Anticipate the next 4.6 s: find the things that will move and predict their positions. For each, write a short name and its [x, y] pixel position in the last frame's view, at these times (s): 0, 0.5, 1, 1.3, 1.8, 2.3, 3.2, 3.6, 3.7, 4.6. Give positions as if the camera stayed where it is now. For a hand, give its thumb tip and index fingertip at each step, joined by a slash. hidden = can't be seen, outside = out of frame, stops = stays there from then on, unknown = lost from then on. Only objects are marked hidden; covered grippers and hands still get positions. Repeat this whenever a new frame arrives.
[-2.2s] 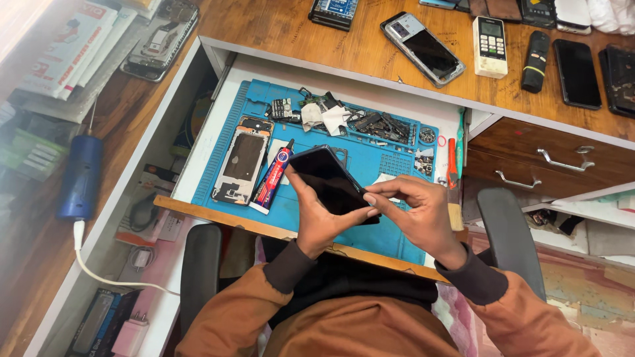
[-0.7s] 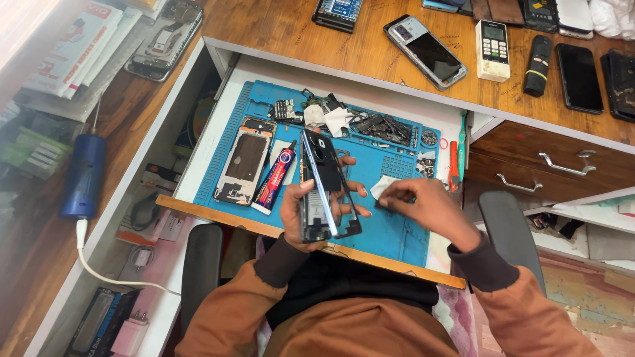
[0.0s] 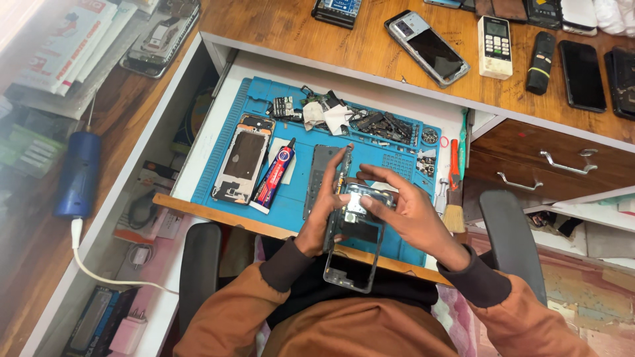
smartphone body with exposed battery and circuit board: [337, 198] [323, 190] [320, 187] [321, 188] [277, 166] [255, 159] [335, 199] [340, 206] [340, 206] [342, 211]
black phone back frame: [357, 238] [351, 228] [358, 205] [361, 206] [358, 176] [324, 185] [330, 174] stops
left hand: [342, 198]/[344, 147] [323, 182]/[327, 152] [317, 166]/[350, 166] [318, 166]/[348, 174] [259, 144]/[292, 126] [233, 143]/[260, 112] [327, 191]/[356, 153] [334, 199]/[362, 167] [334, 199]/[363, 167] [336, 201]/[367, 164]
right hand: [364, 201]/[359, 168] [374, 191]/[364, 173] [358, 200]/[356, 175] [349, 212]/[345, 189] [361, 167]/[361, 152] [328, 172]/[331, 158] [373, 160]/[371, 148] [363, 173]/[364, 164] [363, 173]/[363, 165] [376, 165]/[372, 152]

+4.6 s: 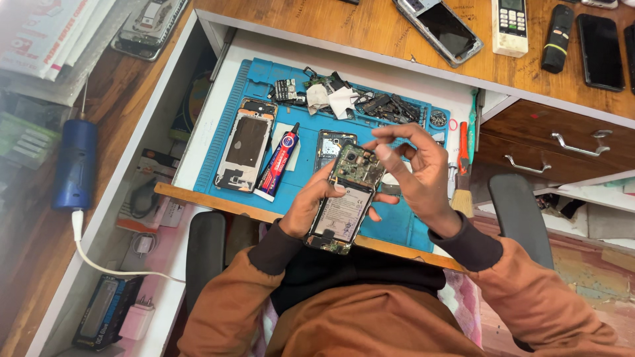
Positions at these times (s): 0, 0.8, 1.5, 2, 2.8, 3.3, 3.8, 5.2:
smartphone body with exposed battery and circuit board: [345, 199] [348, 199] [351, 199] [344, 192] [335, 184] [334, 187] stops
left hand: [339, 189]/[371, 150] [345, 196]/[363, 134] [350, 207]/[369, 145] [336, 193]/[338, 122] [333, 189]/[336, 123] [327, 182]/[334, 120] [302, 147]/[332, 117] [301, 157]/[341, 123]
right hand: [381, 151]/[377, 136] [364, 166]/[357, 156] [365, 178]/[362, 165] [376, 163]/[376, 117] [354, 175]/[356, 163] [349, 175]/[355, 164] [348, 179]/[349, 162] [355, 174]/[344, 172]

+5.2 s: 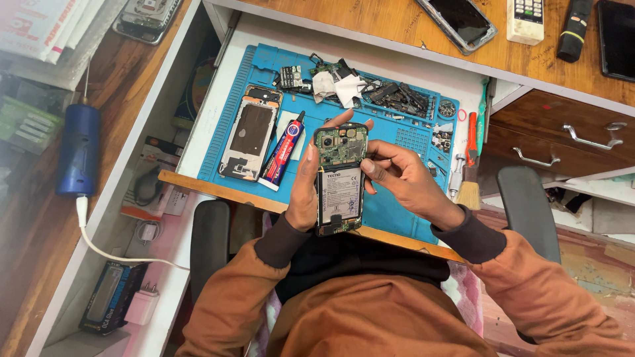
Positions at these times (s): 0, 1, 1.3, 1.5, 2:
smartphone body with exposed battery and circuit board: [340, 179] [346, 182] [344, 181] [347, 182] [325, 172]
left hand: [308, 145]/[349, 112] [304, 144]/[353, 116] [301, 145]/[354, 115] [301, 148]/[360, 118] [286, 137]/[318, 101]
right hand: [363, 164]/[352, 163] [364, 163]/[355, 165] [367, 161]/[352, 158] [368, 163]/[356, 158] [364, 163]/[342, 154]

